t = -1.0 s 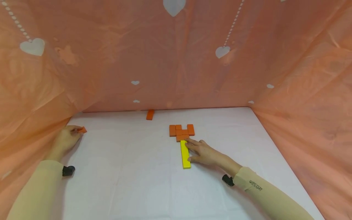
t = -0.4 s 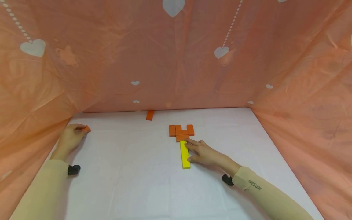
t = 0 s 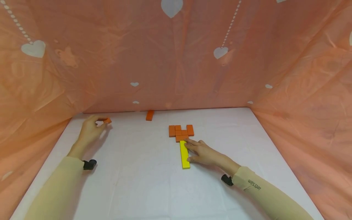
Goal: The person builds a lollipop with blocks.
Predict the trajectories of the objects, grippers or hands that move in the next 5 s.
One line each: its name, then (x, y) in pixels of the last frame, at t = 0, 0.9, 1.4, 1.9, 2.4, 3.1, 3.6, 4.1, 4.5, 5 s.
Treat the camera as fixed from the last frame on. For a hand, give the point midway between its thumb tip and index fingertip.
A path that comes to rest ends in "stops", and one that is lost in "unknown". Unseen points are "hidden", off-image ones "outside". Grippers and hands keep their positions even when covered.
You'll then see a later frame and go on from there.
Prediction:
small orange square block: (108, 121) (162, 115) (178, 120) (182, 123) (184, 125) stops
left hand: (105, 121) (160, 115) (177, 121) (181, 123) (183, 125) (183, 127) (182, 127) (181, 125) (164, 115) (147, 114)
right hand: (183, 152) (183, 152) (183, 152) (186, 141) stops

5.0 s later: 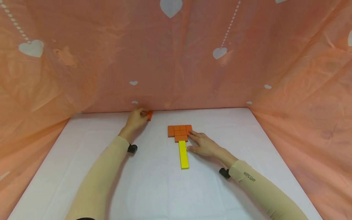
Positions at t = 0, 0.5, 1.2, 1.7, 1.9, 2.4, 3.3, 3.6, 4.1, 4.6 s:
orange rectangular block: (149, 116) (149, 115) (151, 115) (168, 115) (173, 117) (179, 122) stops
left hand: (146, 114) (146, 117) (147, 117) (162, 117) (168, 118) (174, 122) (176, 121) stops

